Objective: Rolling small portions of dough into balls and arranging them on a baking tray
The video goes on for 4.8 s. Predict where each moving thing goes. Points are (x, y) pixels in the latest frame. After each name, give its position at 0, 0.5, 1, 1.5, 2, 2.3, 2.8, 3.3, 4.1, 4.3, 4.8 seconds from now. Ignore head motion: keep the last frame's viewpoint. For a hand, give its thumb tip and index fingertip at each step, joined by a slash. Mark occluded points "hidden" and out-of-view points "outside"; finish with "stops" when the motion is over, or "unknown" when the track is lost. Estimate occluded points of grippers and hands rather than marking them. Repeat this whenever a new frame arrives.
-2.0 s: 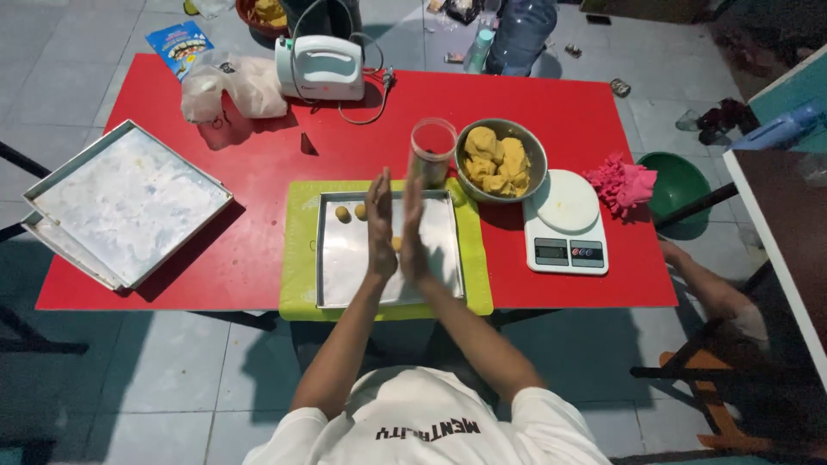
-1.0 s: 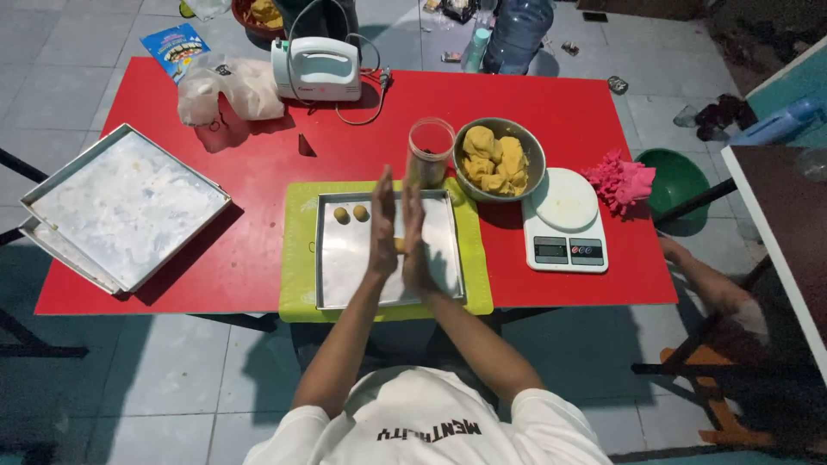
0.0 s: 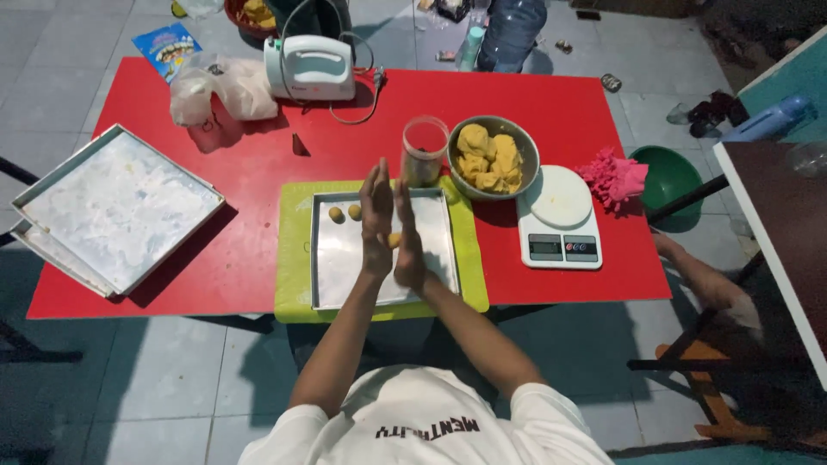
small yellow dough ball: (394, 240) (409, 234) (409, 231) (409, 229) (388, 238) (389, 233) (394, 231) (398, 230) (387, 222) (391, 235) (391, 226)
left hand: (383, 224)/(388, 170) (400, 244)/(398, 175) (407, 246)/(393, 170) (396, 249)/(393, 172) (379, 239)/(380, 168) (382, 224)/(371, 166) (397, 224)/(384, 168) (390, 236)/(387, 172) (400, 235)/(394, 174) (390, 238)/(383, 169) (394, 243)/(384, 169)
right hand: (443, 222)/(437, 163) (394, 192)/(411, 159) (400, 198)/(431, 166) (430, 183)/(436, 148) (410, 193)/(424, 163) (406, 198)/(415, 160) (441, 170)/(438, 142) (435, 173)/(433, 149) (414, 198)/(419, 161) (427, 185)/(431, 153) (419, 207)/(439, 146)

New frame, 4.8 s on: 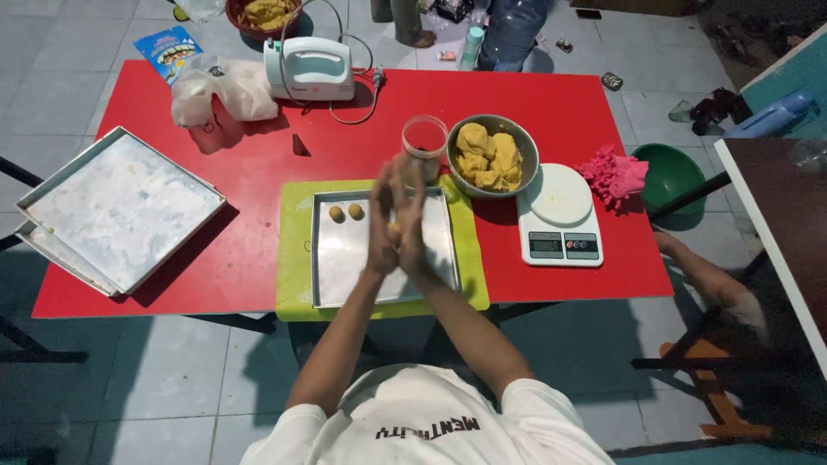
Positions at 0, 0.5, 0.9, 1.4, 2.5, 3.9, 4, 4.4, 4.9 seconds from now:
small yellow dough ball: (394, 229) (398, 233) (389, 239) (405, 231) (401, 232) (394, 225) (384, 242) (381, 240) (402, 243)
left hand: (397, 245)/(388, 172) (385, 242)/(384, 172) (387, 231)/(384, 171) (392, 233)/(394, 180) (393, 235)/(385, 178) (385, 232)/(379, 182) (378, 229)/(370, 180) (372, 234)/(364, 181) (396, 259)/(386, 193)

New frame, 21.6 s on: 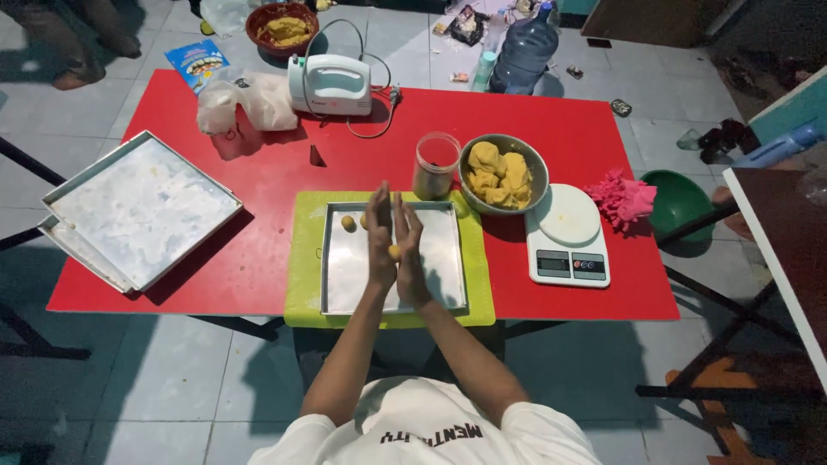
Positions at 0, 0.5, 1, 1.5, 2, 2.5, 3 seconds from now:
small yellow dough ball: (394, 252) (406, 247) (385, 251) (402, 250) (401, 241) (394, 211) (384, 216)

